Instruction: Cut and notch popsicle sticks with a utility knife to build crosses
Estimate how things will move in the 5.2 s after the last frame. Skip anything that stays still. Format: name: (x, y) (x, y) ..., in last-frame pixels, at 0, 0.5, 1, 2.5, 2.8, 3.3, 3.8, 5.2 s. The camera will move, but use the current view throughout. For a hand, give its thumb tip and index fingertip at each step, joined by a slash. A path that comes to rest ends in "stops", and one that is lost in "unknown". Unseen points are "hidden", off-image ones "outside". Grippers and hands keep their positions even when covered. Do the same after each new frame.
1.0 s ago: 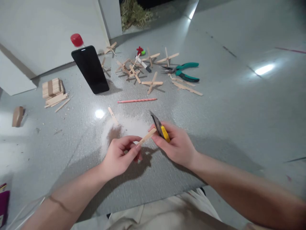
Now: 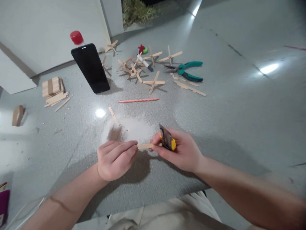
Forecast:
yellow utility knife: (167, 139) (165, 140) (162, 139) (157, 133) (160, 133) (170, 122) (170, 123) (150, 141)
wooden popsicle stick: (142, 146) (142, 146) (141, 144) (145, 144) (144, 142) (139, 137) (138, 136) (135, 133)
left hand: (135, 148)/(137, 152) (138, 149)/(138, 149) (137, 147)/(137, 146) (139, 146)/(143, 146) (141, 143)/(140, 143) (135, 142)/(139, 142) (131, 135)/(138, 131) (129, 133)/(134, 135)
right hand: (151, 147)/(155, 147) (151, 146)/(154, 147) (150, 143)/(152, 144) (148, 142)/(154, 141) (150, 139)/(154, 140) (159, 131)/(159, 129) (168, 124)/(169, 109) (153, 145)/(148, 136)

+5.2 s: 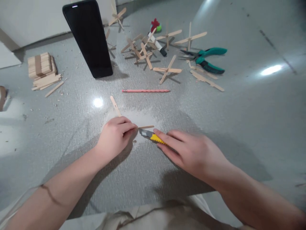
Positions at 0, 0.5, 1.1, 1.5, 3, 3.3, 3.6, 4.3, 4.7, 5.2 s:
yellow utility knife: (157, 138) (157, 138) (157, 137) (157, 137) (155, 134) (158, 137) (159, 144) (171, 125) (173, 127) (172, 124)
wooden popsicle stick: (140, 128) (140, 128) (140, 128) (140, 128) (139, 127) (140, 126) (140, 126) (150, 140) (153, 139) (150, 132)
left hand: (132, 127)/(138, 130) (133, 128)/(138, 130) (132, 128)/(138, 129) (133, 128)/(138, 131) (132, 127)/(138, 131) (132, 127)/(139, 132) (133, 126)/(138, 130) (140, 146)/(137, 159) (141, 145)/(142, 156) (139, 140)/(144, 142)
right hand: (160, 144)/(153, 132) (161, 143)/(154, 132) (162, 142)/(155, 132) (162, 141)/(155, 132) (163, 138)/(155, 130) (167, 142)/(156, 133) (172, 149)/(157, 139) (163, 135)/(157, 130) (164, 139)/(158, 129) (163, 133)/(160, 124)

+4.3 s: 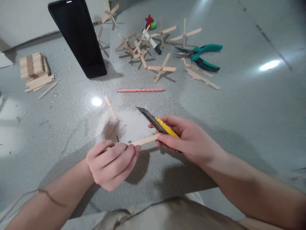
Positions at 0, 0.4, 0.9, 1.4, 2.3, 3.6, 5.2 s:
yellow utility knife: (163, 127) (165, 128) (164, 125) (161, 128) (155, 127) (154, 132) hidden
wooden popsicle stick: (142, 141) (145, 141) (143, 133) (144, 134) (143, 139) (142, 142) (127, 123)
left hand: (132, 148)/(130, 161) (133, 147)/(134, 158) (132, 141)/(137, 143) (139, 142)/(141, 130) (141, 145)/(143, 139) (136, 152)/(140, 145) (123, 127)/(125, 128)
right hand: (155, 136)/(150, 131) (157, 140)/(151, 130) (155, 135)/(152, 125) (153, 134)/(150, 124) (149, 134)/(148, 124) (147, 138)/(145, 129) unknown

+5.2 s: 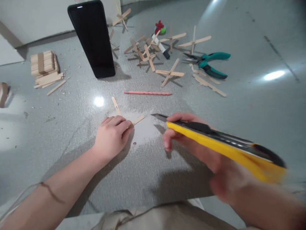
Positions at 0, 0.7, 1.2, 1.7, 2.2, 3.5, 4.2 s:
yellow utility knife: hidden (167, 152) (159, 144) (155, 150) (158, 154) (159, 155) (158, 148)
left hand: (130, 127)/(131, 128) (134, 137)/(146, 121) (133, 134)/(145, 122) (132, 133)/(145, 122) (133, 134)/(146, 122) (135, 133)/(145, 121) (134, 136)/(144, 120)

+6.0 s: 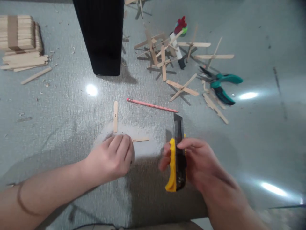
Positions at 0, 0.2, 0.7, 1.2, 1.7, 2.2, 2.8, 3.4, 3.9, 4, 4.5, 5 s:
yellow utility knife: (176, 157) (166, 167) (155, 165) (153, 167) (153, 161) (156, 155) (153, 152) stops
wooden popsicle stick: (134, 141) (133, 137) (133, 136) (134, 136) (135, 132) (137, 131) stops
left hand: (129, 148)/(130, 143) (128, 146)/(131, 143) (127, 142)/(131, 140) (127, 141)/(132, 136) (130, 138)/(133, 134) (133, 139)/(134, 133) (133, 136)/(135, 132) (131, 136)/(136, 135) (132, 138)/(135, 137) (132, 137)/(135, 137) (133, 135)/(134, 137) (135, 135)/(134, 140)
right hand: (192, 168)/(174, 147) (166, 176)/(163, 150) (159, 175)/(152, 152) (156, 174)/(148, 151) (159, 172)/(149, 149) (160, 171)/(152, 147) (156, 166)/(151, 144) (158, 167)/(152, 144) (158, 167)/(152, 145) (158, 165)/(151, 143) (158, 166)/(151, 145) (158, 165)/(149, 143)

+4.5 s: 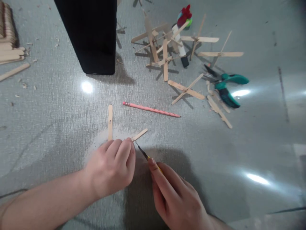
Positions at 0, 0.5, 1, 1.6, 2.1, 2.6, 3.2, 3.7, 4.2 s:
yellow utility knife: (154, 165) (154, 165) (153, 164) (153, 163) (155, 163) (158, 166) (165, 173) (159, 167) (158, 165)
popsicle stick with a center slot: (110, 122) (110, 122) (110, 122) (110, 122) (110, 122) (110, 122) (117, 121) (113, 124) (113, 124)
left hand: (129, 147)/(131, 148) (132, 147)/(130, 152) (130, 147)/(131, 149) (130, 148)/(131, 151) (131, 146)/(129, 154) (130, 146)/(128, 154) (125, 136)/(129, 140) (129, 143)/(133, 144) (132, 144)/(129, 152)
right hand: (158, 180)/(151, 160) (157, 180)/(148, 157) (159, 180)/(153, 158) (156, 179)/(148, 158) (159, 179)/(150, 158) (165, 184)/(161, 166) (169, 181)/(166, 163) (164, 179)/(159, 159) (161, 179)/(156, 160)

